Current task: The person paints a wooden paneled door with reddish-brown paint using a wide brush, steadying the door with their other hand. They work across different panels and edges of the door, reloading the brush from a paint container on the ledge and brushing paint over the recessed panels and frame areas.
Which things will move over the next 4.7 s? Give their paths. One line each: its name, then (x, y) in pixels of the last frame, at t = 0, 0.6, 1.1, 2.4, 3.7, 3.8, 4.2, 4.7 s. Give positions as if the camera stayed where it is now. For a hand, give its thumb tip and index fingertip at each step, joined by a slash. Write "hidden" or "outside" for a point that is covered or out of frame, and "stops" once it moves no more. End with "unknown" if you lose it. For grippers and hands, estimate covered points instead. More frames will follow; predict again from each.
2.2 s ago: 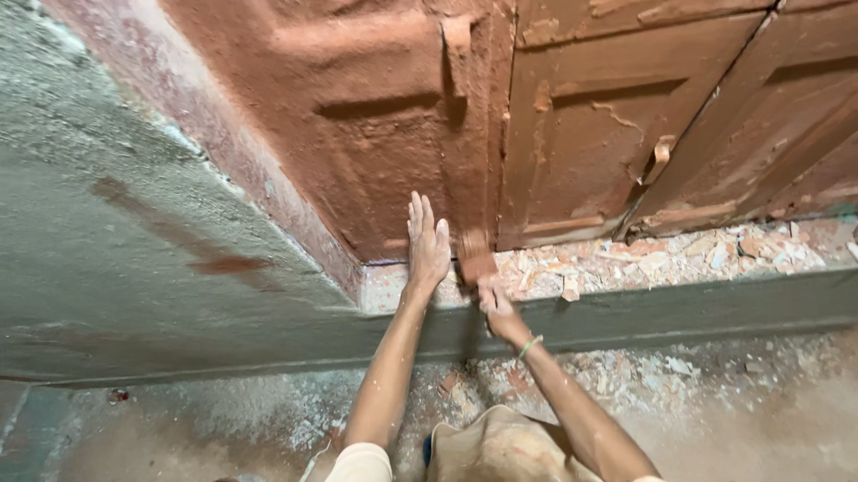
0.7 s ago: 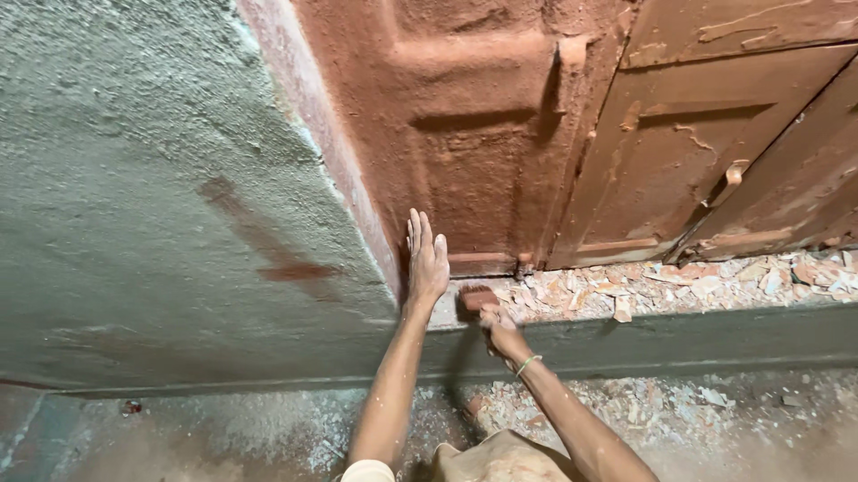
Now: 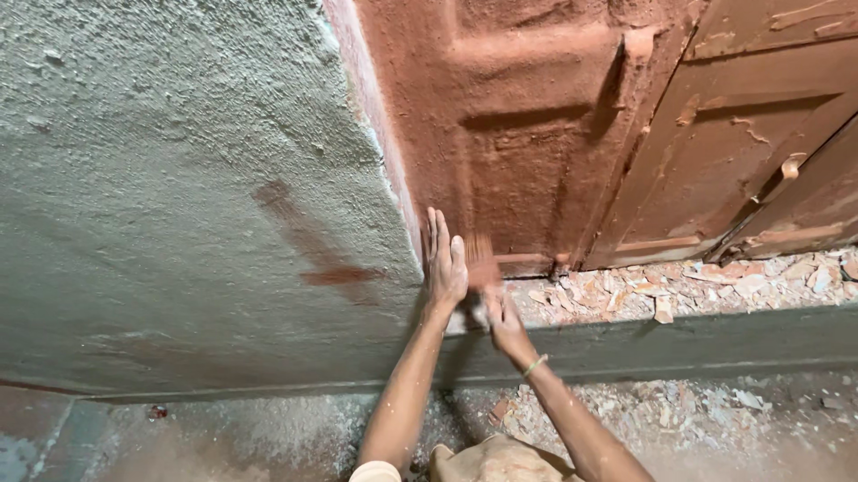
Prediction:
wide paintbrush: (483, 273) (481, 187) (520, 203) (617, 283) (854, 145) (804, 173) (773, 206) (723, 257)
left hand: (458, 233)/(437, 203) (454, 237)/(433, 208) (460, 232)/(442, 205) (578, 221)/(549, 188) (708, 209)/(670, 177) (709, 211)/(671, 180) (700, 219)/(661, 190) (661, 239)/(623, 211)
right hand: (487, 289)/(486, 279) (487, 264)/(488, 239) (519, 262)/(520, 242) (623, 281)/(622, 270) (807, 227)/(818, 194) (792, 245)/(799, 204) (776, 252)/(776, 219) (731, 284)/(734, 244)

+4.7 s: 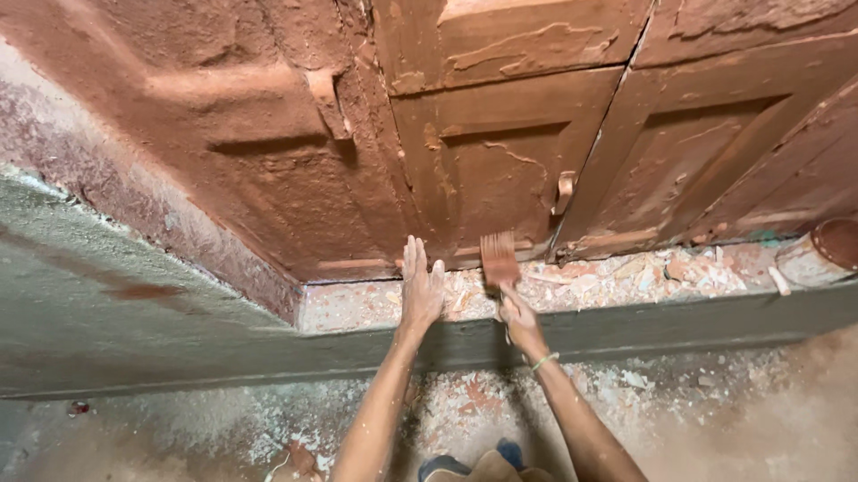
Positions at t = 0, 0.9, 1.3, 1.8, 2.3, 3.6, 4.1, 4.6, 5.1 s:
wide paintbrush: (501, 269) (501, 280) (561, 276) (472, 287) (571, 287) (529, 278) (454, 307) (563, 255) (628, 157)
left hand: (444, 254)/(417, 226) (410, 284)/(387, 256) (447, 292)/(429, 261) (440, 286)/(425, 259) (446, 282)/(431, 256) (435, 286)/(420, 259) (443, 284)/(429, 256) (473, 259)/(455, 226) (553, 223)/(530, 182)
right hand: (506, 295)/(511, 257) (499, 294)/(502, 283) (548, 318)/(569, 296) (487, 328)/(485, 303) (543, 323)/(557, 297) (518, 319)/(531, 294) (479, 328)/(475, 303) (559, 308)/(575, 280) (626, 251)/(630, 214)

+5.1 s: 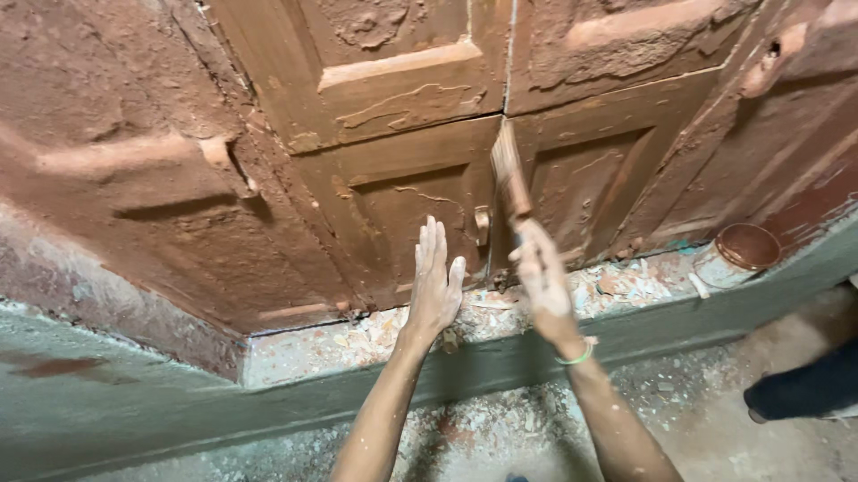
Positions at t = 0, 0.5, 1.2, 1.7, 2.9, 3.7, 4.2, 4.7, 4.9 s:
wide paintbrush: (516, 194) (557, 184) (563, 246) (562, 260) (622, 186) (634, 196) (579, 289) (613, 230) (642, 258)
left hand: (460, 260)/(437, 222) (500, 246)/(472, 212) (514, 254)/(487, 210) (511, 257)/(485, 215) (569, 238)/(542, 204) (562, 250)/(535, 224) (548, 253)/(520, 229) (538, 258)/(511, 232) (524, 260)/(496, 236)
right hand: (524, 280)/(526, 245) (564, 264)/(562, 229) (566, 282)/(569, 255) (573, 284)/(571, 272) (641, 261)/(633, 235) (638, 265)/(634, 238) (587, 289)/(576, 273) (627, 276)/(625, 251) (615, 289)/(625, 268)

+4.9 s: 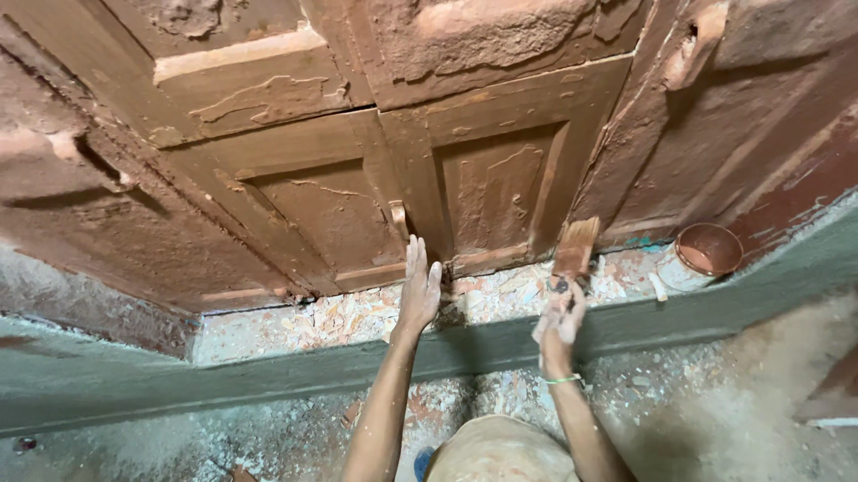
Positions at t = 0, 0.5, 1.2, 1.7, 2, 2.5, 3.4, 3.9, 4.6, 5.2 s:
wide paintbrush: (571, 260) (495, 271) (493, 273) (483, 231) (479, 283) (476, 266) (556, 256) (570, 234) (520, 170) (461, 163)
left hand: (442, 258)/(421, 230) (423, 261)/(403, 233) (426, 263)/(406, 235) (444, 265)/(423, 237) (444, 265)/(424, 237) (450, 261)/(430, 233) (498, 253)/(474, 225) (523, 240)/(496, 208) (437, 233)/(407, 203) (410, 242)/(388, 211)
right hand: (539, 292)/(554, 269) (497, 302)/(500, 276) (494, 305)/(495, 275) (502, 292)/(499, 263) (493, 296)/(485, 271) (501, 306)/(491, 274) (563, 279)/(561, 252) (578, 276)/(570, 257) (537, 265)/(529, 243) (482, 267)/(480, 242)

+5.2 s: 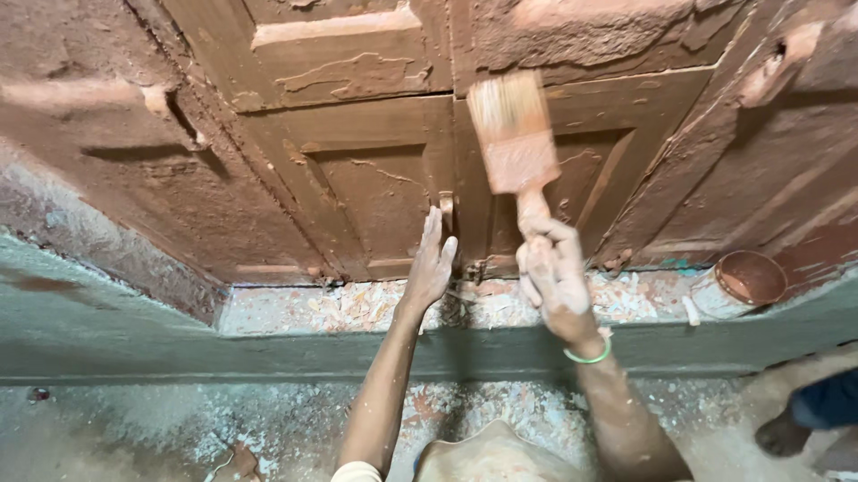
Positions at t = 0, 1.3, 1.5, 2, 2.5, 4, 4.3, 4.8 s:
wide paintbrush: (521, 161) (414, 300) (412, 296) (355, 292) (331, 203) (299, 253) (266, 232) (288, 261)
left hand: (456, 234)/(436, 202) (355, 243)/(334, 217) (345, 252)/(322, 229) (301, 253)/(272, 224) (295, 244)/(264, 209) (283, 245)/(274, 212) (286, 246)/(275, 213) (281, 248)/(263, 214)
right hand: (529, 266)/(530, 241) (410, 300)/(408, 290) (405, 316)/(405, 298) (353, 318)/(366, 287) (327, 285)/(336, 250) (318, 285)/(318, 279) (299, 274)/(304, 268) (303, 271)/(294, 261)

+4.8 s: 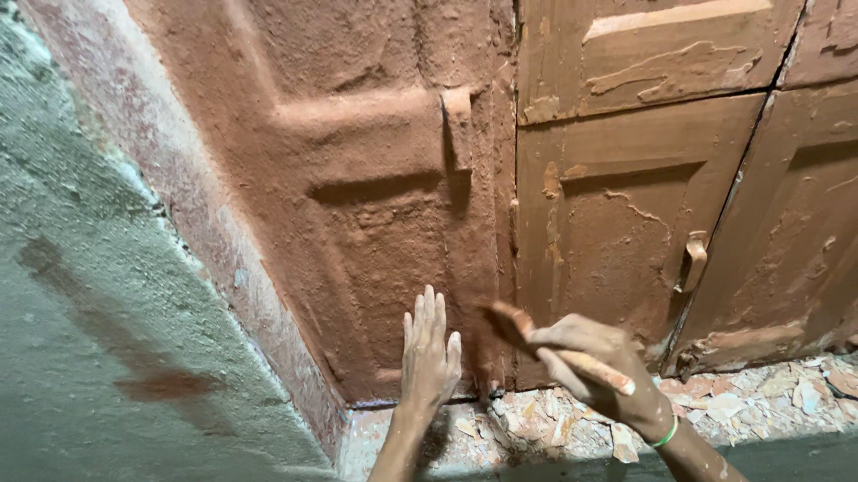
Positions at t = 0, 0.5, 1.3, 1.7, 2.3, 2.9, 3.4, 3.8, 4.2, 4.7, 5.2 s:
wide paintbrush: (520, 329) (561, 196) (534, 10) (470, 271) (442, 270) (695, 3) outside (772, 240) outside (782, 182) (663, 215)
left hand: (455, 336)/(437, 292) (455, 340)/(438, 298) (413, 192)/(379, 129) (406, 191)/(378, 119) (388, 192)/(376, 116) (442, 190)/(416, 123) (629, 179)/(602, 101) (626, 179)/(600, 112) (626, 180)/(599, 113) (638, 179)/(608, 109) (540, 180)/(502, 111)
right hand: (543, 341)/(531, 327) (567, 262)/(568, 241) (549, 109)/(542, 65) (473, 269)/(476, 252) (474, 296)/(443, 268) (711, 118)/(686, 89) outside/(840, 61) (806, 268)/(783, 244) outside (812, 232)/(794, 205) (733, 263)/(688, 255)

